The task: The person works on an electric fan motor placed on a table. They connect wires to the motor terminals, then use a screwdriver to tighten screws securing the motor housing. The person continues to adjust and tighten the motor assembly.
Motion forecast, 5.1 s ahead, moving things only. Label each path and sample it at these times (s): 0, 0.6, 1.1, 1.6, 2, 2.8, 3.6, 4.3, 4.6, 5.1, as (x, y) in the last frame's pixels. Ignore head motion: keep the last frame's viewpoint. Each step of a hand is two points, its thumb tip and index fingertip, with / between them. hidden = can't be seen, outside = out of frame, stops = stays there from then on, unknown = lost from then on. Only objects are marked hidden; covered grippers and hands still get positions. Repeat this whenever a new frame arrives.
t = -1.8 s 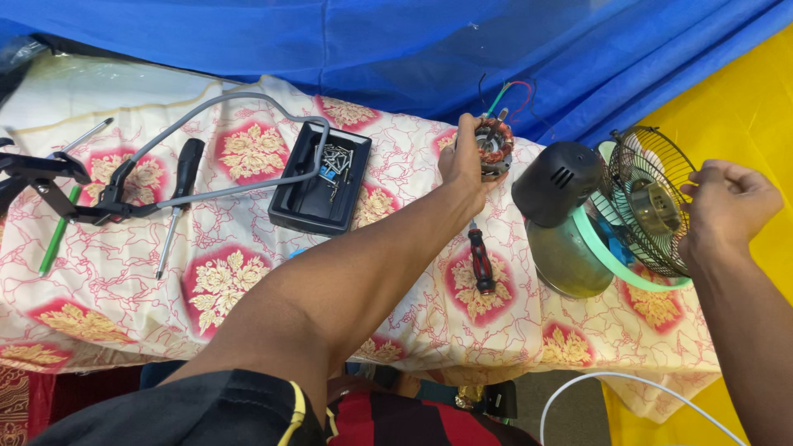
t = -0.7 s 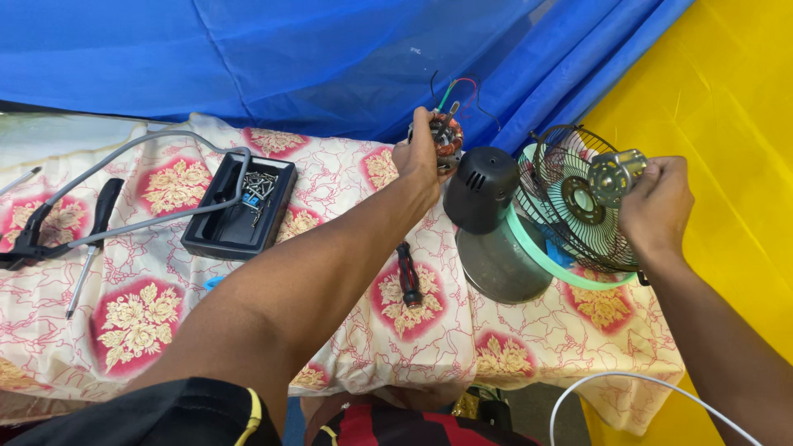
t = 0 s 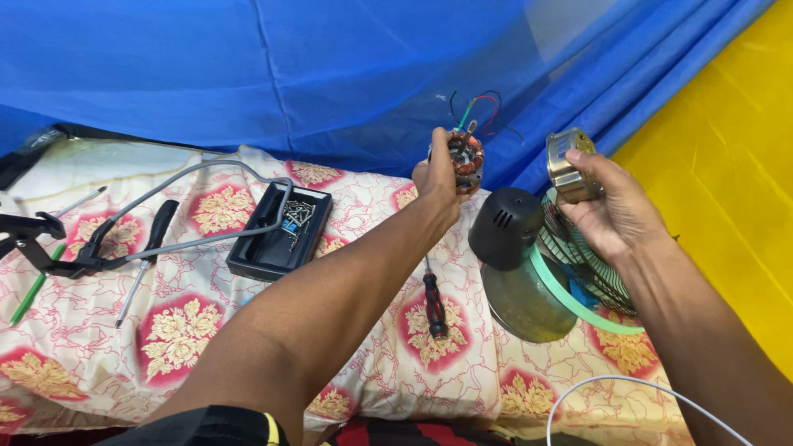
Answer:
fan motor with copper windings and wires: (465, 161) (475, 157) (473, 137) (489, 150) (482, 153) (478, 149) (486, 154) stops
round metal motor end cover: (571, 165) (536, 142) (511, 131) (554, 138) (542, 162) (545, 167) (529, 152) (517, 152) (523, 149) (516, 153)
left hand: (450, 131)/(462, 151) (470, 125)/(476, 144) (448, 115)/(462, 122) (454, 120)/(489, 132) (457, 131)/(482, 135) (451, 130)/(487, 132) (489, 145)/(478, 137) (473, 120)/(512, 129) (503, 137)/(500, 132) (511, 149)/(509, 142)
right hand: (574, 155)/(577, 147) (560, 127)/(539, 128) (506, 145)/(533, 113) (562, 137)/(576, 132) (545, 173)/(566, 150) (553, 171)/(575, 152) (515, 179)/(569, 137) (497, 180)/(547, 130) (500, 174)/(536, 127) (498, 185)/(530, 133)

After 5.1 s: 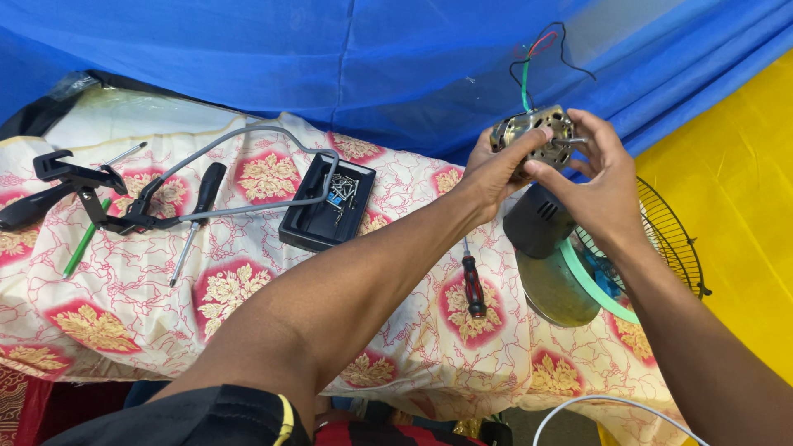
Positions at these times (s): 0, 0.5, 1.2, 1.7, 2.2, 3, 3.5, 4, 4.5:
fan motor with copper windings and wires: (518, 138) (538, 138) (527, 148) (474, 177) (417, 196) (415, 190) (413, 189) (426, 192) (433, 194)
round metal motor end cover: (549, 136) (545, 138) (530, 148) (473, 179) (414, 199) (416, 209) (404, 205) (418, 204) (425, 206)
left hand: (549, 131)/(542, 125) (534, 121)/(539, 140) (527, 122)/(530, 162) (494, 138)/(497, 170) (432, 167)/(410, 188) (448, 191)/(418, 168) (443, 212)/(418, 171) (364, 168)/(364, 162) (345, 194)/(355, 179)
right hand: (533, 168)/(570, 115) (576, 141)/(536, 151) (562, 144)/(534, 159) (488, 185)/(494, 177) (487, 233)/(484, 227) (445, 232)/(464, 203) (425, 226)/(453, 192) (436, 225)/(463, 192) (440, 229)/(466, 196)

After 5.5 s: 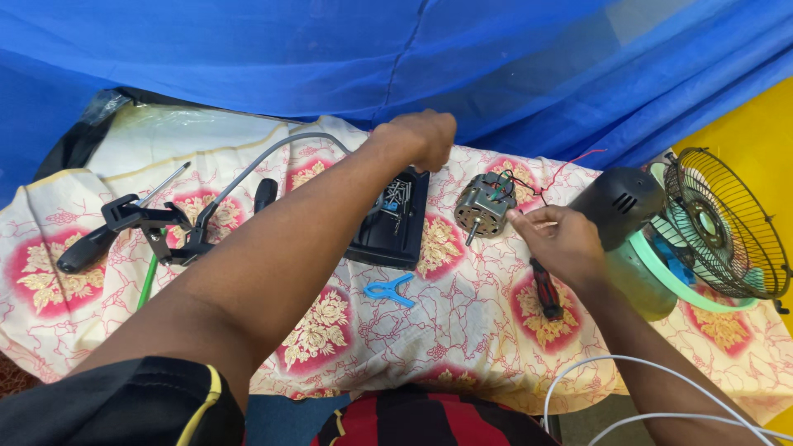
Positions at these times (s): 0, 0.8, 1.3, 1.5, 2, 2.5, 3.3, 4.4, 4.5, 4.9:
fan motor with copper windings and wires: (487, 202) (487, 202) (487, 202) (487, 202) (487, 202) (487, 202) (500, 194) (510, 196) stops
round metal motor end cover: (480, 216) (480, 216) (480, 216) (480, 216) (480, 216) (480, 216) (486, 216) (497, 218) stops
small silver screw: hidden (565, 138) (573, 141) (577, 140) (569, 135) (588, 131) (534, 192) hidden hidden hidden
left hand: (431, 162)/(434, 160) (571, 136)/(565, 140) (575, 130)/(571, 135) (571, 129)/(555, 140) (573, 122)/(573, 123) (511, 131)/(541, 119) (480, 219)/(520, 184) (511, 221)/(510, 161) (511, 218)/(517, 162) (516, 219)/(525, 167)
right hand: (513, 221)/(528, 229) (561, 151)/(576, 143) (571, 150)/(574, 149) (579, 148)/(587, 147) (604, 136)/(583, 139) (592, 134)/(585, 141) (544, 190)/(543, 184) (552, 198)/(537, 192) (555, 198)/(550, 188) (548, 190)/(541, 191)

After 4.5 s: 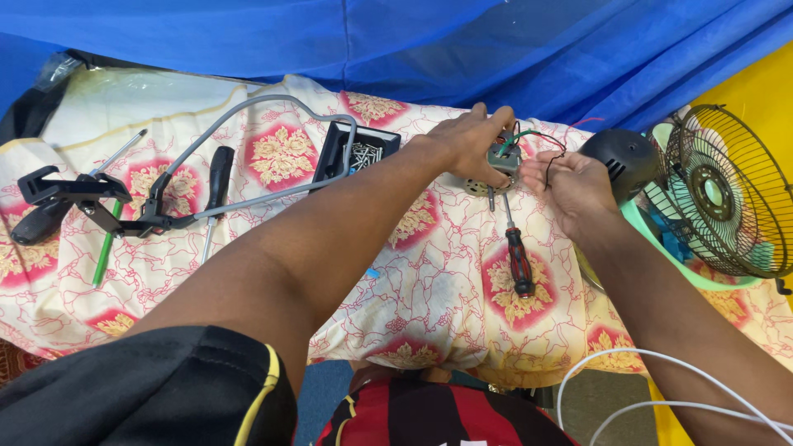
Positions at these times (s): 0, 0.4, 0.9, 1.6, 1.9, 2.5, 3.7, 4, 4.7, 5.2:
right hand: (544, 167)/(538, 157) (537, 158)/(530, 160) (523, 168)/(524, 172) (527, 168)/(523, 177) (524, 171)/(522, 172) (522, 171)/(521, 169) (526, 179)/(527, 171) (536, 175)/(531, 168) (528, 188)/(527, 179) (519, 185)/(521, 176)

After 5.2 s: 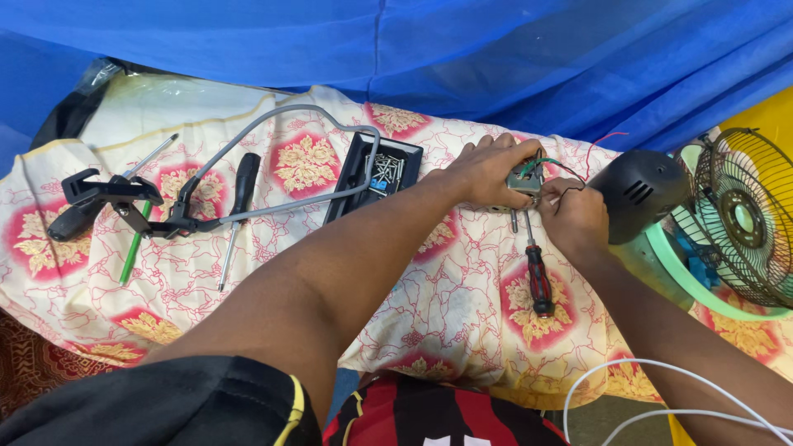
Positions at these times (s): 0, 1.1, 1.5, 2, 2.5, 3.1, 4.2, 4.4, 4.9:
fan motor with copper windings and wires: (524, 180) (526, 173) (527, 173) (527, 173) (528, 175) (528, 176) (530, 173) (518, 164) (518, 166)
left hand: (524, 210)/(537, 154) (530, 205)/(531, 138) (529, 205)/(535, 146) (528, 207)/(533, 152) (528, 207)/(532, 142) (529, 208)/(531, 154) (533, 199)/(533, 149) (528, 190)/(518, 132) (527, 194)/(525, 141)
right hand: (543, 201)/(546, 191) (549, 183)/(547, 177) (549, 182)/(549, 178) (549, 183)/(552, 185) (549, 187)/(554, 186) (550, 188)/(549, 182) (575, 195)/(569, 192) (564, 207)/(565, 199) (535, 191)/(543, 188)

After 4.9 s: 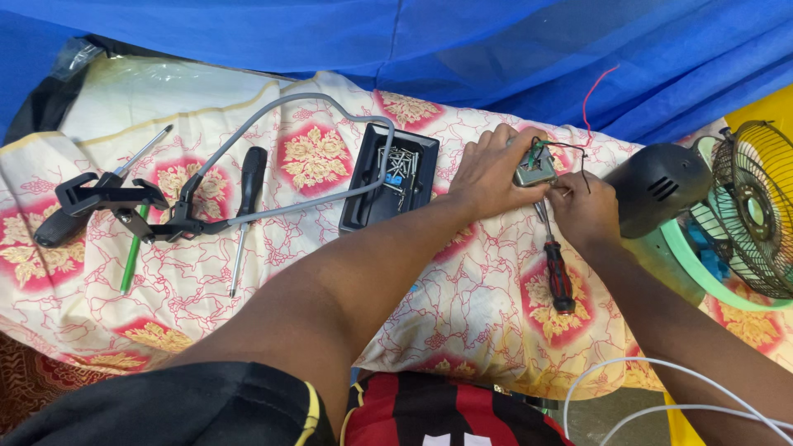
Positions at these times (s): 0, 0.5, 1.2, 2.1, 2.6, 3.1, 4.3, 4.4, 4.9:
left hand: (543, 194)/(542, 138) (545, 188)/(535, 131) (542, 191)/(535, 130) (541, 193)/(527, 148) (539, 194)/(528, 150) (538, 197)/(536, 134) (537, 193)/(539, 138) (539, 192)/(539, 140) (538, 188)/(535, 133)
right hand: (547, 189)/(555, 185) (561, 167)/(561, 159) (556, 168)/(554, 163) (558, 172)/(558, 176) (559, 184)/(560, 172) (568, 198)/(556, 174) (562, 190)/(554, 164) (563, 190)/(558, 166) (558, 188)/(557, 155)

